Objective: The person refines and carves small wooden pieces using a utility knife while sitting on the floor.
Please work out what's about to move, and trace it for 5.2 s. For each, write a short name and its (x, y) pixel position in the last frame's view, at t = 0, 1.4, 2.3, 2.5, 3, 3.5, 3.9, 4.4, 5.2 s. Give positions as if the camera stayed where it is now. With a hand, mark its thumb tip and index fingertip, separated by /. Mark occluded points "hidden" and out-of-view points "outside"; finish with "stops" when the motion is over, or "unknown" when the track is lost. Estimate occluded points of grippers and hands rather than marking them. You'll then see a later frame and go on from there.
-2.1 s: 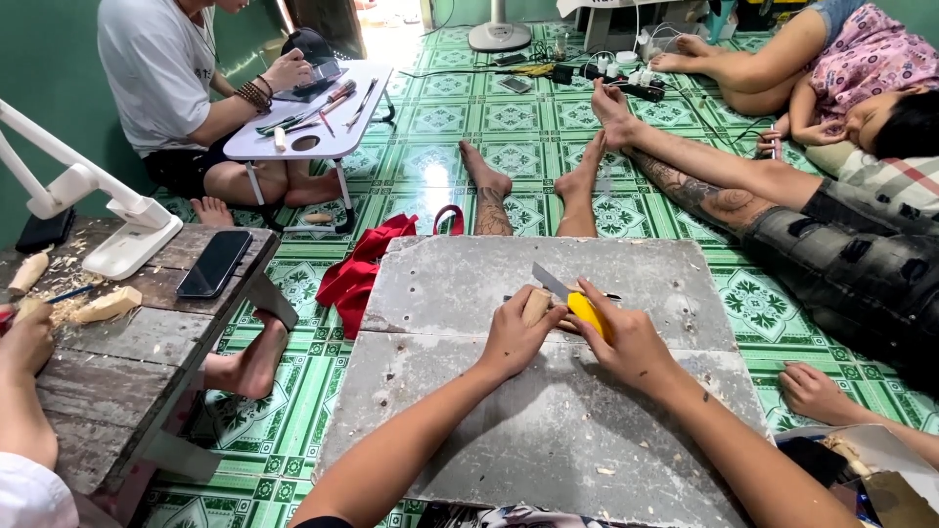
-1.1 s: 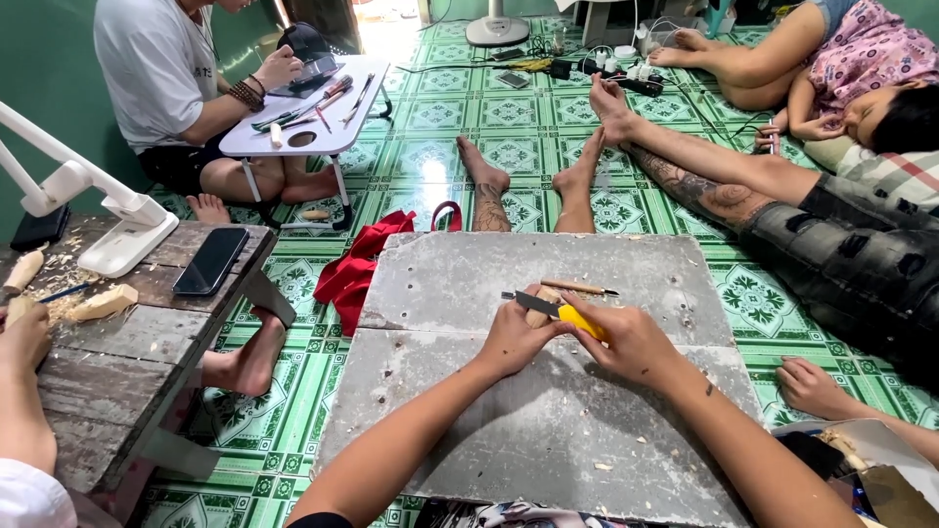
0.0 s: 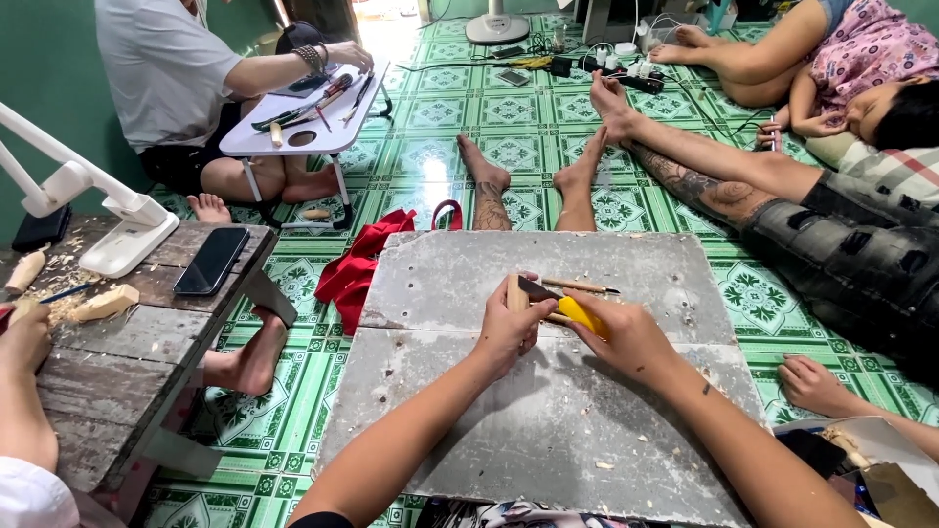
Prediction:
yellow utility knife: (568, 307) (581, 292) (572, 304) (568, 308) (568, 309) (566, 311) (566, 310) stops
small pale wooden piece: (516, 299) (507, 294) (528, 302) (539, 302) (542, 305) (537, 305) (533, 306) stops
left hand: (551, 303)/(533, 282) (507, 272)/(512, 266) (524, 313)/(539, 256) (539, 327)/(544, 260) (565, 326)/(562, 279) (575, 322)/(557, 292) (568, 320)/(548, 298) (567, 312)/(544, 297) (568, 312)/(545, 302)
right hand: (578, 325)/(567, 290) (587, 308)/(573, 275) (579, 323)/(570, 293) stops

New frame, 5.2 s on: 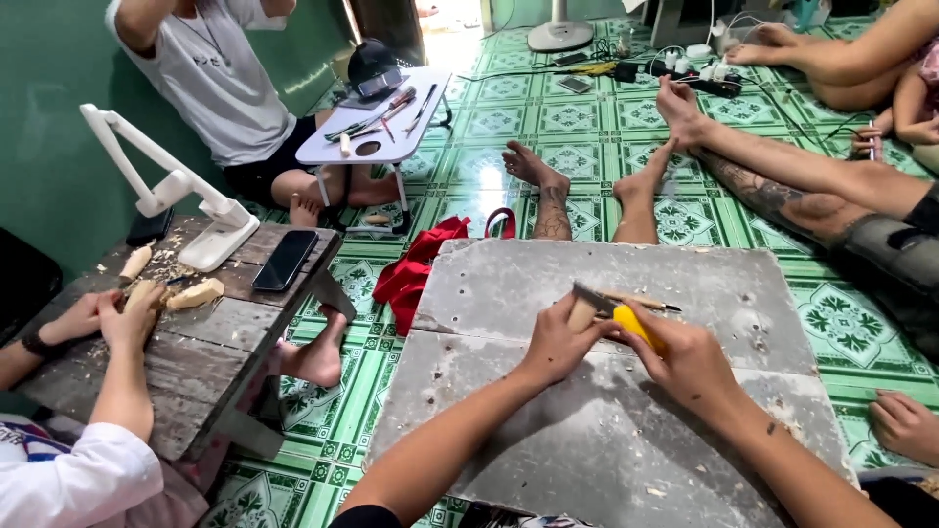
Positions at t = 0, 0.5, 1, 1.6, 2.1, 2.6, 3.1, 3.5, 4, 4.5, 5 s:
left hand: (624, 325)/(599, 314) (618, 338)/(609, 287) (623, 339)/(610, 279) (631, 335)/(616, 294) (630, 335)/(610, 295) (634, 334)/(606, 321) (631, 318)/(594, 318) (628, 339)/(604, 324) (624, 332)/(601, 330) (617, 324)/(594, 315) (617, 332)/(604, 306)
right hand: (633, 339)/(628, 302) (630, 350)/(618, 312) (624, 344)/(610, 311) (628, 343)/(616, 307) (627, 342)/(617, 305) (629, 342)/(617, 305) (629, 331)/(626, 290) (628, 344)/(614, 306) stops

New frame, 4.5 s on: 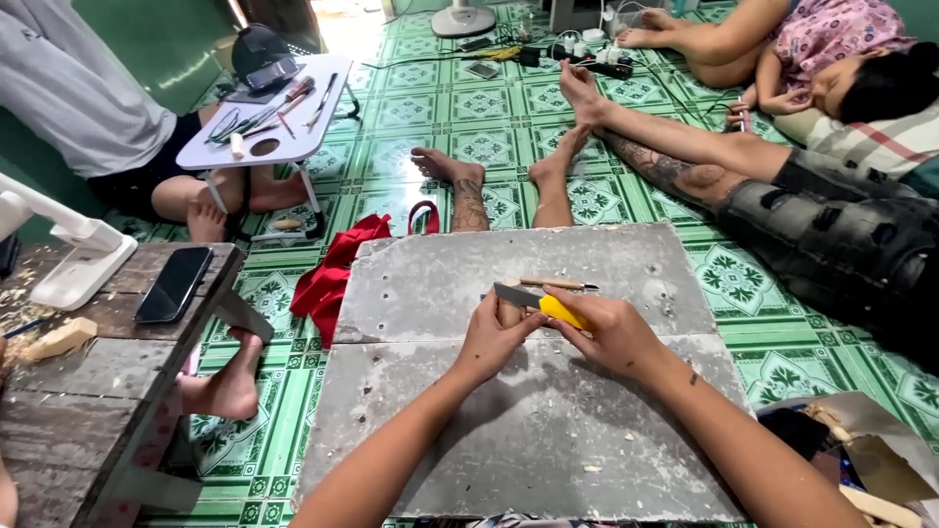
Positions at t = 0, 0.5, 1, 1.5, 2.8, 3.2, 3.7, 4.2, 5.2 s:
left hand: (543, 312)/(521, 305) (544, 319)/(530, 294) (543, 320)/(540, 301) (547, 326)/(537, 302) (548, 325)/(531, 313) (548, 322)/(530, 309) (546, 318)/(526, 306) (544, 315)/(522, 303) (550, 321)/(534, 303)

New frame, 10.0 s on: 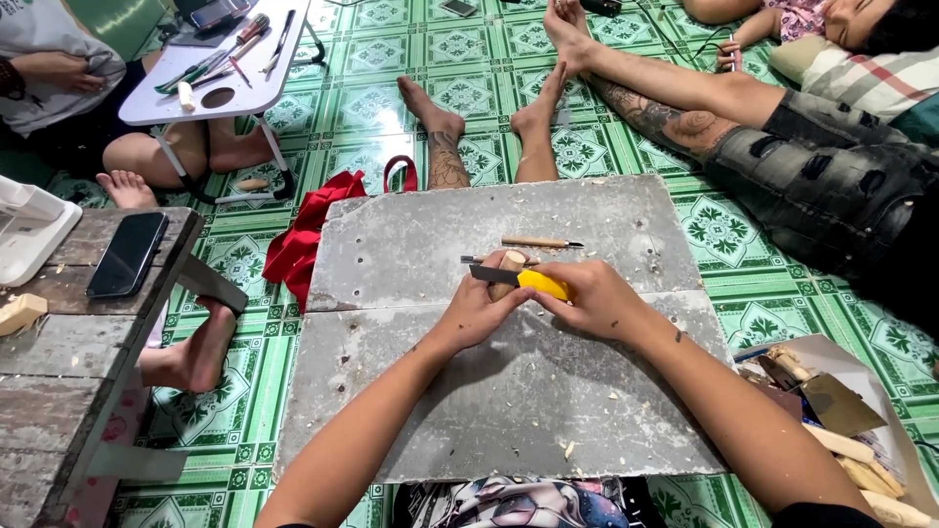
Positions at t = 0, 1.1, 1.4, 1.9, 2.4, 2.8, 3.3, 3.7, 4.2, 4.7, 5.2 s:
small pale wooden piece: (506, 276) (492, 272) (500, 276) (498, 276) (494, 276) (491, 274) (471, 270) (472, 263) (496, 277) (488, 275) (498, 280)
left hand: (534, 291)/(527, 261) (536, 283)/(511, 260) (536, 290)/(520, 268) (535, 289)/(514, 270) (540, 287)/(513, 266) (541, 285)/(507, 267) (531, 272)/(488, 264) (515, 270)/(486, 250) (528, 294)/(519, 267) (525, 283)/(501, 279) (528, 290)/(519, 269)

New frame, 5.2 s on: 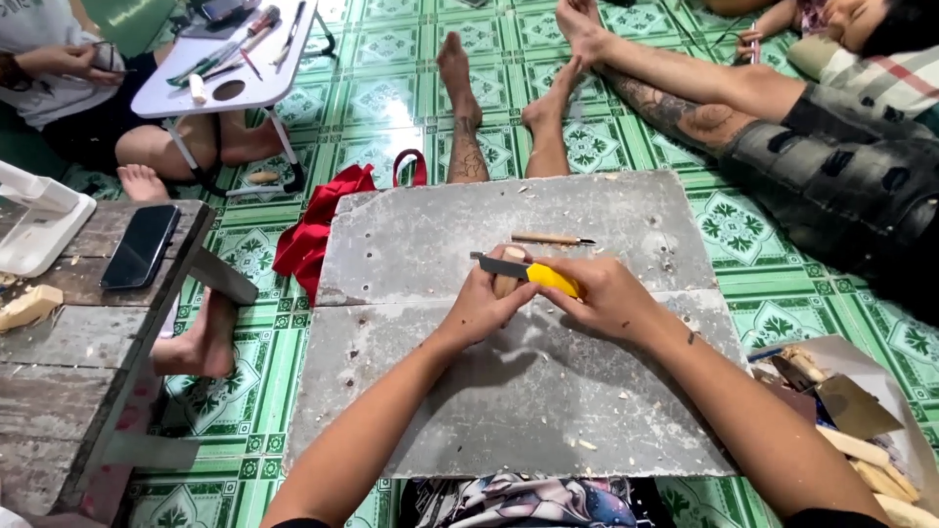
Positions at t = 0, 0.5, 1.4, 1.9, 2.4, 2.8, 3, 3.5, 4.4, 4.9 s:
small pale wooden piece: (509, 273) (503, 272) (512, 280) (515, 283) (514, 286) (513, 288) (511, 287) (515, 282) (513, 283) (486, 261)
left hand: (539, 284)/(530, 263) (546, 274)/(517, 263) (553, 293)/(531, 278) (541, 300)/(531, 279) (538, 302)/(530, 279) (538, 302)/(531, 277) (537, 303)/(528, 276) (540, 300)/(531, 280) (544, 294)/(524, 285) (512, 258)/(502, 258)
right hand: (546, 291)/(534, 262) (552, 284)/(544, 253) (548, 302)/(539, 277) (551, 304)/(537, 284) (544, 308)/(545, 303) (540, 310)/(550, 308) (538, 310)/(548, 306) (539, 302)/(541, 303) (538, 299)/(552, 309) (542, 294)/(549, 299)

